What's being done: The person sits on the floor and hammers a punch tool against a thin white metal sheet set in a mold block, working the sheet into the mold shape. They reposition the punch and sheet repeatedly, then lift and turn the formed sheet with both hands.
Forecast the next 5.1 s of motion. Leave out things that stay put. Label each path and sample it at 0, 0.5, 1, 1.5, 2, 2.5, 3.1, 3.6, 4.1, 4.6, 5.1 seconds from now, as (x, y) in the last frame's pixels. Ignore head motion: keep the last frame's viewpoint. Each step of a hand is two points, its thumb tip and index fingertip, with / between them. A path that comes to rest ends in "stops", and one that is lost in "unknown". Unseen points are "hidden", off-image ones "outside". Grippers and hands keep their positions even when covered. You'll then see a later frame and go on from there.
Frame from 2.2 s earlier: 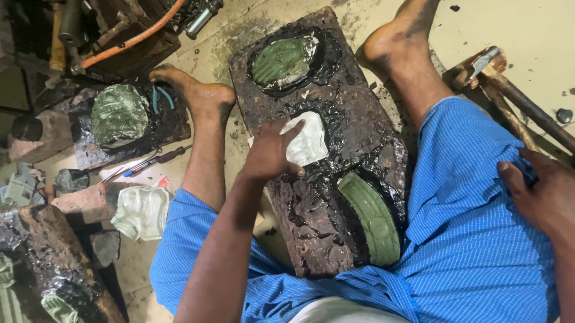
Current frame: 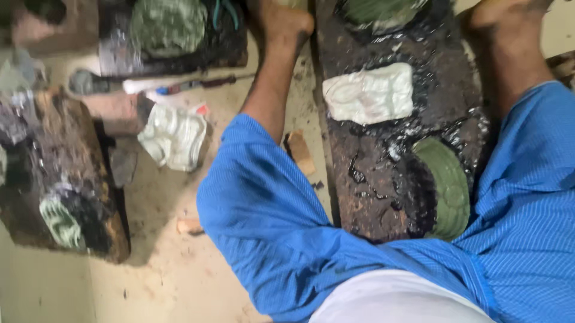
thin white embossed metal sheet with black outline: (368, 93) (368, 93) (371, 98) (406, 47) (408, 62) (381, 94) (382, 93) (382, 93) (380, 90) (466, 36) (489, 35)
left hand: (300, 15)/outside (312, 111)/(302, 83) (349, 127)/(343, 94) (336, 113)/(323, 77) (328, 109)/(314, 83) (348, 123)/(350, 98) (353, 139)/(361, 108) (355, 141)/(361, 98) (357, 135)/(362, 94) (351, 131)/(355, 91) (349, 129)/(352, 98)

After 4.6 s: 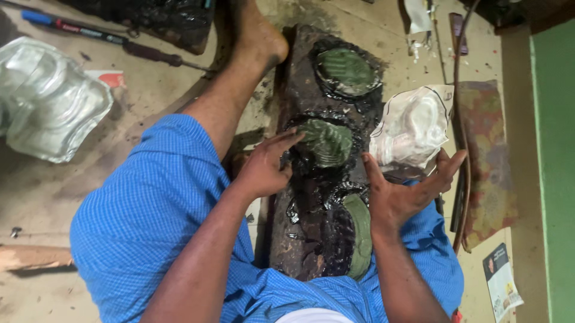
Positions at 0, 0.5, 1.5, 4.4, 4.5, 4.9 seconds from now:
thin white embossed metal sheet with black outline: (411, 131) (423, 137) (400, 96) (428, 177) (425, 177) (420, 173)
left hand: (285, 166)/(303, 131) (284, 163)/(297, 136) (268, 138)/(269, 118) unknown
right hand: (363, 156)/(461, 157) (375, 163)/(470, 169) (378, 138)/(443, 91) (401, 203)/(460, 187) (398, 202)/(457, 186) (391, 196)/(451, 182)

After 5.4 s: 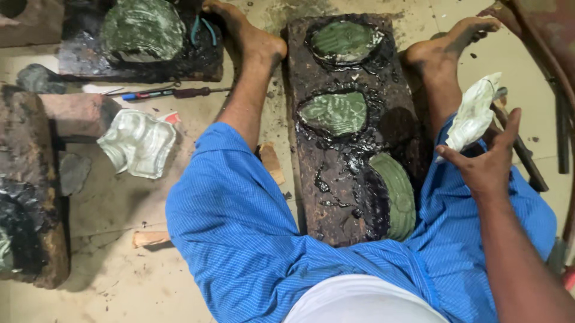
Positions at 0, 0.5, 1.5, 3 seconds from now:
thin white embossed metal sheet with black outline: (472, 114) (464, 117) (458, 126) (352, 173)
left hand: (280, 29)/(209, 6) (280, 9)/(213, 8) outside/(218, 2) (333, 175)/(332, 168)
right hand: (440, 152)/(518, 113) (431, 154)/(514, 114) (423, 164)/(507, 124) (378, 188)/(376, 179)

